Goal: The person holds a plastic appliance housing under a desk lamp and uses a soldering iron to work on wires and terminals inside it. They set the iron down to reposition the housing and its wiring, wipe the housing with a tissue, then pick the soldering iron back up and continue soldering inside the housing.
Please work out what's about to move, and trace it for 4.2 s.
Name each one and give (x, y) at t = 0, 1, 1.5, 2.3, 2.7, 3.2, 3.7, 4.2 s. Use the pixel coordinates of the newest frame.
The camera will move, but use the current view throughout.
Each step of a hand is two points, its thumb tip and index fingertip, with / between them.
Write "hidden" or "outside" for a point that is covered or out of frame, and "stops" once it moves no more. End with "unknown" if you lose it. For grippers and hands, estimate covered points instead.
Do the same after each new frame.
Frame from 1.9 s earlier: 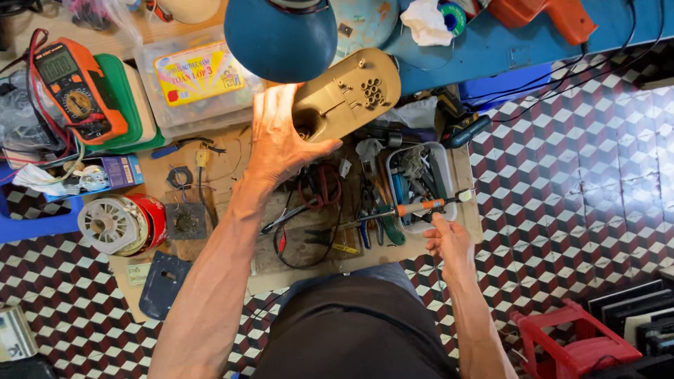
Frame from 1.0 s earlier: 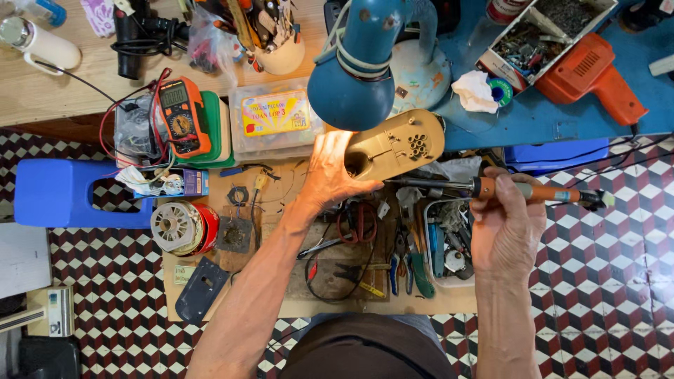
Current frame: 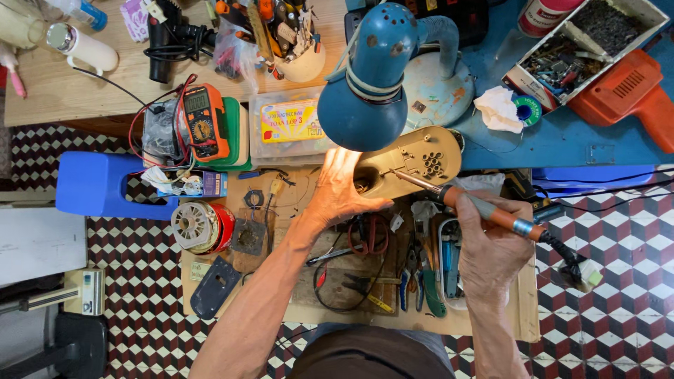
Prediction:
orange-handled soldering iron: (472, 203) (458, 198) (454, 200) (459, 198) (459, 199) (460, 198) (461, 196) (465, 195)
right hand: (464, 201)/(485, 200) (450, 192)/(469, 197) (443, 197)/(465, 202) (447, 190)/(465, 196) (450, 193)/(470, 197) (452, 191)/(471, 194) (456, 192)/(473, 197) (460, 189)/(476, 192)

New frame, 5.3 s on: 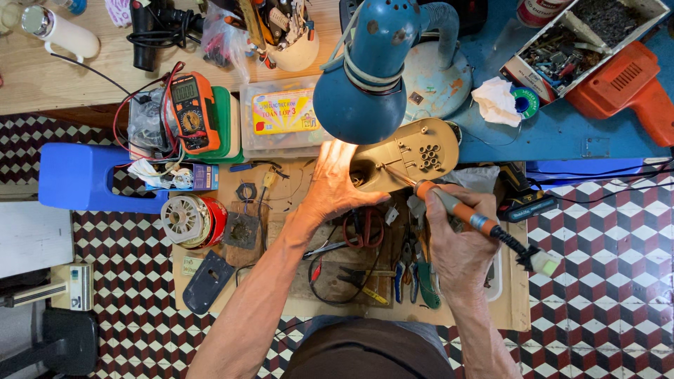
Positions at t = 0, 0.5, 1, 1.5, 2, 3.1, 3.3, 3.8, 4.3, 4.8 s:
orange-handled soldering iron: (444, 201) (435, 210) (460, 198) (459, 195) stops
right hand: (432, 198)/(448, 194) (422, 210)/(440, 206) (461, 191)/(472, 199) (460, 190)/(472, 198) (460, 188)/(472, 196) (462, 183)/(476, 190) (465, 183)/(476, 189) (462, 182)/(476, 191) (462, 183)/(475, 192) (457, 182)/(471, 191)

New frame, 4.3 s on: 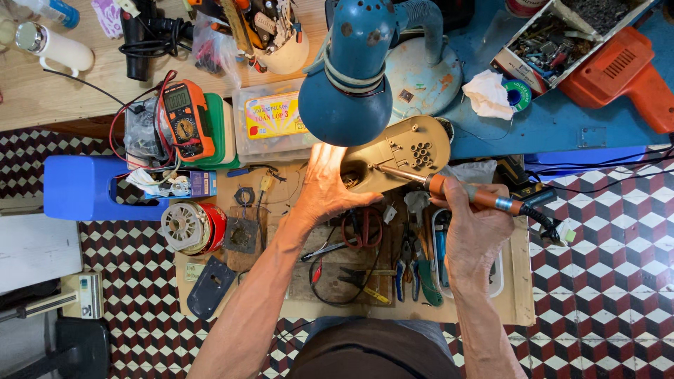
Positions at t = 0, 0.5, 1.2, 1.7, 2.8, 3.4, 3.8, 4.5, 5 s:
orange-handled soldering iron: (454, 189) (451, 189) (451, 188) (451, 188) (441, 191) (427, 208) (419, 211) (437, 202) (435, 202)
right hand: (453, 182)/(466, 190) (447, 181)/(463, 189) (448, 181)/(465, 187) (446, 179)/(462, 186) (434, 184)/(452, 191) (410, 202)/(429, 197) (406, 208)/(424, 204) (425, 198)/(440, 195) (421, 198)/(438, 195)

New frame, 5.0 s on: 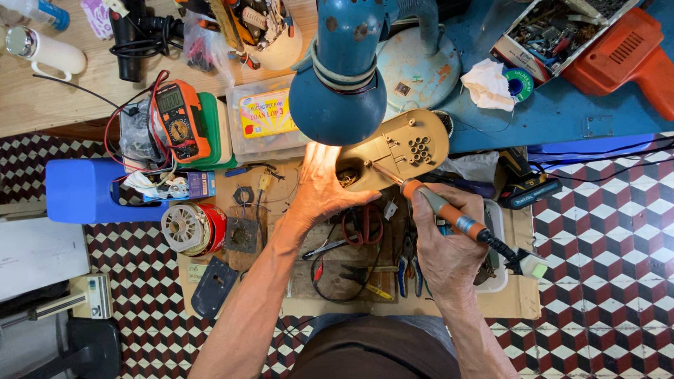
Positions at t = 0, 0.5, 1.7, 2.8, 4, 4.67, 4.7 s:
orange-handled soldering iron: (432, 201) (446, 197) (448, 186) (451, 180) (449, 169) (427, 132) (427, 131)
right hand: (417, 198)/(435, 194) (437, 193)/(453, 191) (443, 180)/(460, 185) (448, 172)/(462, 177) (444, 159)/(450, 160) (413, 141)/(435, 121) (412, 140)/(434, 120)

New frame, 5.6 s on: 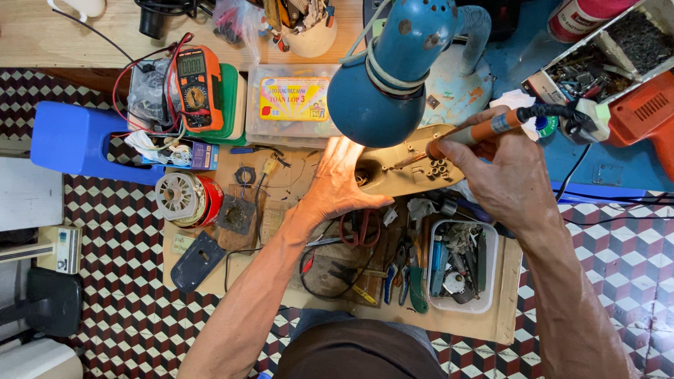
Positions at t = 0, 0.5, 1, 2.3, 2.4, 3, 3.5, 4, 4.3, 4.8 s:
orange-handled soldering iron: (458, 140) (458, 139) (460, 146) (474, 174) (468, 168) (457, 147) (475, 186) (469, 188) (469, 192) (475, 196)
right hand: (442, 146)/(465, 129) (448, 144)/(459, 131) (448, 151)/(472, 134) (467, 176)/(486, 161) (459, 168)/(477, 154) (445, 157)/(466, 139) (480, 178)/(488, 177) (474, 183)/(487, 183) (475, 187)/(489, 184) (480, 191)/(495, 189)

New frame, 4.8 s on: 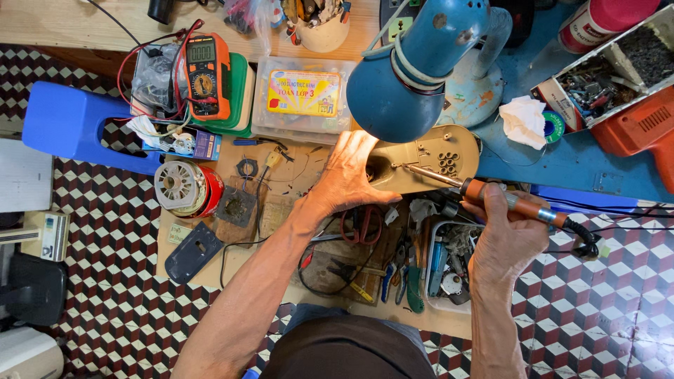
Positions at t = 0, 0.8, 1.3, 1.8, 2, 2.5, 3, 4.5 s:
tan plastic appliance housing: (421, 161) (422, 161) (412, 162) (399, 162) (398, 160) (404, 165) (413, 165) (405, 166)
orange-handled soldering iron: (488, 195) (485, 192) (460, 185) (420, 182) (419, 186) (490, 234) (442, 268) (412, 276)
left hand: (395, 198)/(385, 131) (396, 197)/(385, 133) (388, 197)/(378, 129) (381, 199)/(370, 130) (380, 197)/(369, 128) (383, 199)/(376, 135) (390, 198)/(383, 135) (385, 196)/(376, 129)
right hand: (494, 190)/(507, 189) (485, 184)/(501, 183) (470, 176)/(493, 174) (441, 173)/(466, 173) (442, 177)/(466, 177) (524, 230)/(530, 237) (450, 254)/(446, 252) (407, 200)/(423, 144)

